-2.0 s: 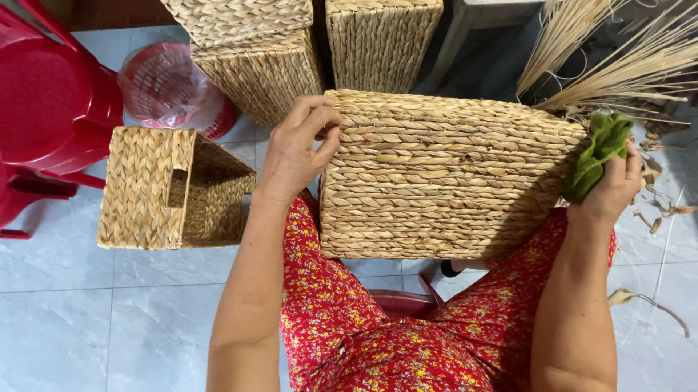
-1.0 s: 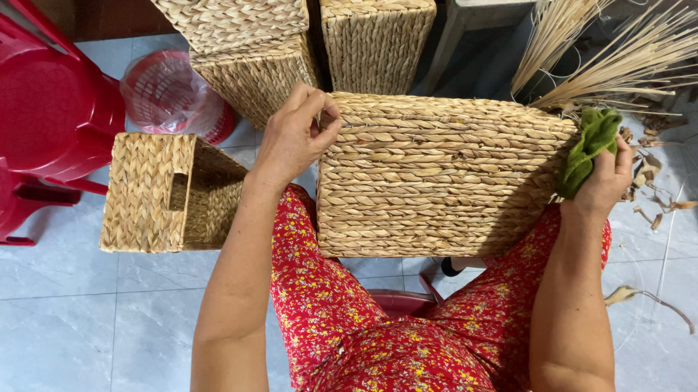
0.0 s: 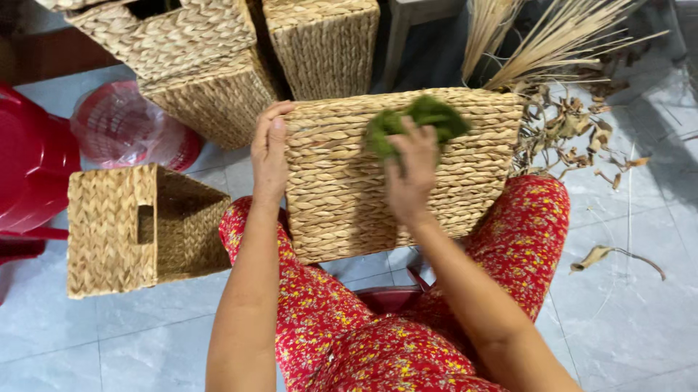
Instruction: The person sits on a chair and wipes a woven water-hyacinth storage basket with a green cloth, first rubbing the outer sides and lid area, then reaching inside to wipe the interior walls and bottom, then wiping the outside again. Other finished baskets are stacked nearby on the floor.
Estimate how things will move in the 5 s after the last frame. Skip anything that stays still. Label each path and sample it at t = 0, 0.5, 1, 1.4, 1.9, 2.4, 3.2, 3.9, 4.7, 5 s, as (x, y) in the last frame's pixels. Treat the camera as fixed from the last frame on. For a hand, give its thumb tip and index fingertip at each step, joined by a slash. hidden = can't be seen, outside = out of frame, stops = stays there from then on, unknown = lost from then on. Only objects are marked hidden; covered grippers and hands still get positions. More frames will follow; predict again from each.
woven water-hyacinth basket: (395, 176) (388, 166) (389, 169) (389, 163) (395, 163) (392, 166) (391, 164) (410, 165) (400, 165) (388, 166)
green cloth: (414, 124) (445, 116) (361, 160) (387, 167) (437, 171) (390, 200) (317, 215) (460, 146) (498, 141) (365, 125)
left hand: (278, 121)/(291, 112) (268, 111)/(282, 101) (266, 116)/(278, 106) (272, 112)/(282, 102) (271, 116)/(293, 105) (287, 120)/(288, 106) (278, 119)/(283, 107) (299, 117)/(304, 107) (290, 117)/(296, 106) (278, 115)/(284, 104)
right hand: (389, 152)/(390, 139) (432, 145)/(430, 124) (345, 192)/(337, 182) (384, 194)/(374, 183) (414, 194)/(415, 176) (390, 226)/(377, 213) (328, 249)/(309, 238) (436, 164)/(438, 145) (493, 151)/(504, 128) (351, 157)/(336, 141)

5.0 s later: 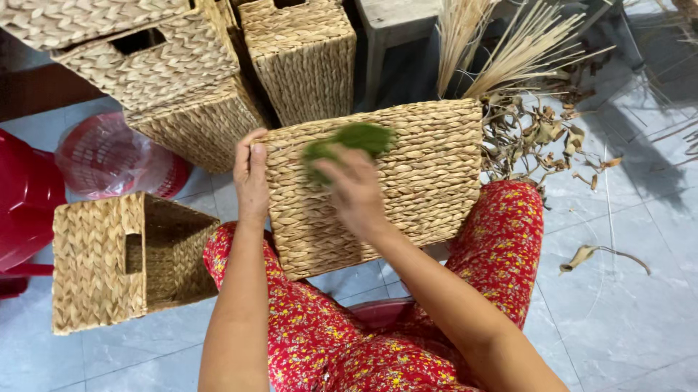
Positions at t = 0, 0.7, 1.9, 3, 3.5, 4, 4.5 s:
woven water-hyacinth basket: (371, 187) (380, 185) (380, 178) (360, 171) (360, 179) (367, 177) (371, 180)
green cloth: (345, 148) (463, 131) (322, 222) (301, 233) (453, 182) (301, 186) (461, 157)
right hand: (333, 181)/(317, 166) (440, 150)/(439, 131) (317, 256)/(307, 241) (309, 271)/(292, 260) (440, 196)/(449, 171) (304, 228)/(284, 210) (455, 167)/(460, 146)

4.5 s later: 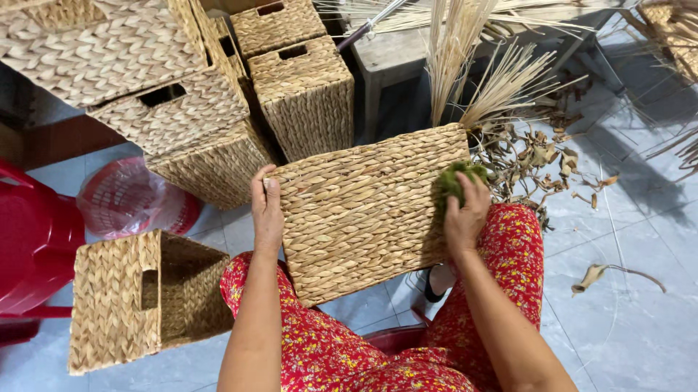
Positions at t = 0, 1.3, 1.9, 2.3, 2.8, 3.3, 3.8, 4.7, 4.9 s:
woven water-hyacinth basket: (373, 211) (369, 210) (371, 209) (369, 207) (371, 207) (367, 206) (359, 209) (369, 207) (366, 207)
green cloth: (458, 185) (321, 196) (456, 163) (309, 235) (448, 200) (315, 274) (401, 225) (350, 244) (436, 209)
left hand: (271, 176)/(274, 166) (262, 176)/(265, 163) (267, 174)/(271, 163) (261, 173)/(266, 162) (264, 177)/(268, 167) (259, 177)/(264, 165) (256, 173)/(259, 163) stops
right hand: (453, 195)/(456, 175) (316, 231)/(301, 211) (449, 174)/(449, 147) (307, 263)/(295, 252) (442, 212)/(438, 193) (321, 308)/(305, 296) (413, 242)/(401, 224) (354, 259)/(344, 254) (437, 224)/(429, 205)

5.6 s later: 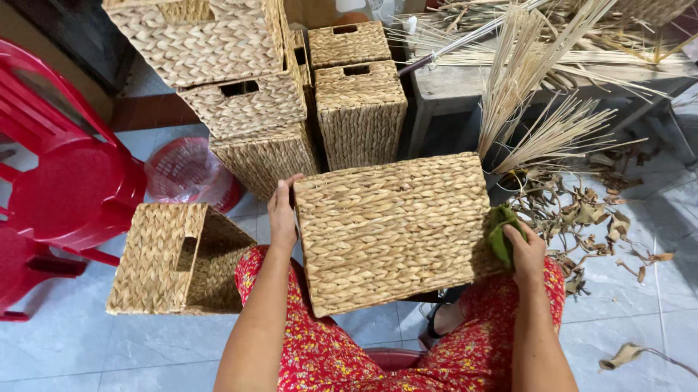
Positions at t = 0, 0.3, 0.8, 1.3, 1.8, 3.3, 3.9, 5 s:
woven water-hyacinth basket: (393, 232) (400, 242) (399, 240) (413, 230) (411, 261) (416, 237) (420, 241) (422, 241)
green cloth: (504, 234) (528, 249) (535, 256) (528, 276) hidden (344, 274) (450, 259) (424, 254)
left hand: (282, 172)/(303, 169) (262, 188)/(283, 184) (276, 204)/(264, 182) (252, 213)/(240, 176) (273, 228)/(260, 206) (297, 255)/(281, 216) (309, 251)/(297, 211) (313, 251)/(300, 211)
right hand: (505, 221)/(503, 211) (543, 230)/(531, 228) (547, 234)/(525, 227) (542, 234)/(518, 214) (528, 219)/(509, 200) (347, 277)/(350, 262) (455, 259)/(457, 249) (414, 264)/(418, 257)

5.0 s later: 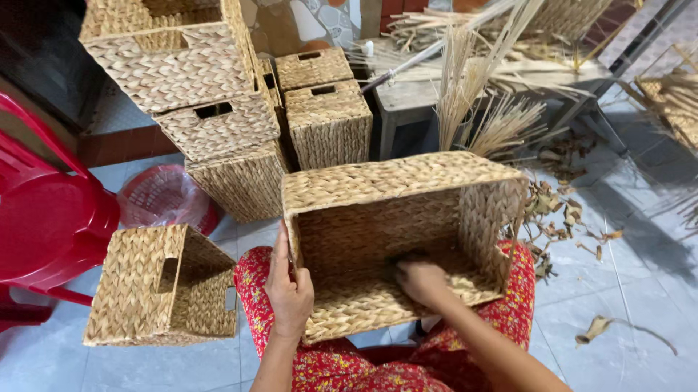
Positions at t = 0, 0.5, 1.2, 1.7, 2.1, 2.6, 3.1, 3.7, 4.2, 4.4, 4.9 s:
woven water-hyacinth basket: (398, 245) (399, 239) (406, 235) (411, 237) (402, 236) (399, 239) (388, 237) (378, 239) (369, 235) (375, 237) (373, 239)
green cloth: (404, 264) (372, 291) (328, 276) (437, 261) (328, 306) (442, 268) (314, 300) (412, 262) (318, 290) (396, 264) (313, 299)
left hand: (295, 267)/(279, 228) (294, 276)/(277, 233) (299, 273)/(283, 232) (304, 271)/(288, 230) (295, 271)/(280, 231) (297, 270)/(282, 230) (289, 268)/(273, 232) (287, 264)/(271, 230) (276, 269)/(258, 233) (284, 264)/(265, 232) (282, 264)/(264, 231)
right hand: (395, 274)/(398, 267) (378, 295)/(374, 280) (324, 295)/(325, 285) (441, 258)/(440, 252) (330, 305)/(333, 289) (444, 266)/(439, 261) (317, 301)/(318, 288) (416, 264)/(418, 264) (323, 296)/(322, 284) (393, 275)/(397, 265) (316, 302)/(319, 292)

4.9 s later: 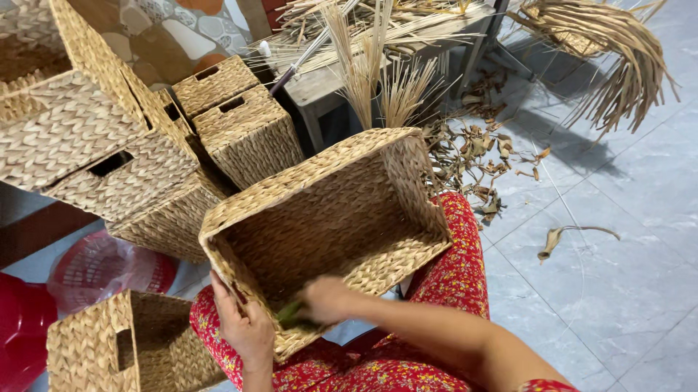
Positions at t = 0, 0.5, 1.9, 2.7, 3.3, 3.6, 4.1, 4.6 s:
woven water-hyacinth basket: (326, 237) (329, 235) (326, 235) (342, 232) (342, 232) (344, 232) (339, 230) (327, 213)
green cloth: (292, 315) (384, 247) (296, 301) (352, 266) (392, 236) (357, 264) (354, 272) (394, 241)
left hand: (244, 296)/(212, 272) (249, 296)/(219, 272) (251, 300)/(228, 285) (263, 299)/(250, 281) (265, 304)/(252, 285) (265, 299)/(253, 280) (263, 303)/(249, 285) (236, 274)/(224, 242)
right hand: (295, 317)/(296, 306) (385, 250)/(386, 242) (304, 307)/(298, 300) (358, 265)/(360, 262) (394, 233)/(386, 231) (366, 262)/(366, 256) (364, 271)/(351, 266) (390, 238)/(389, 222)

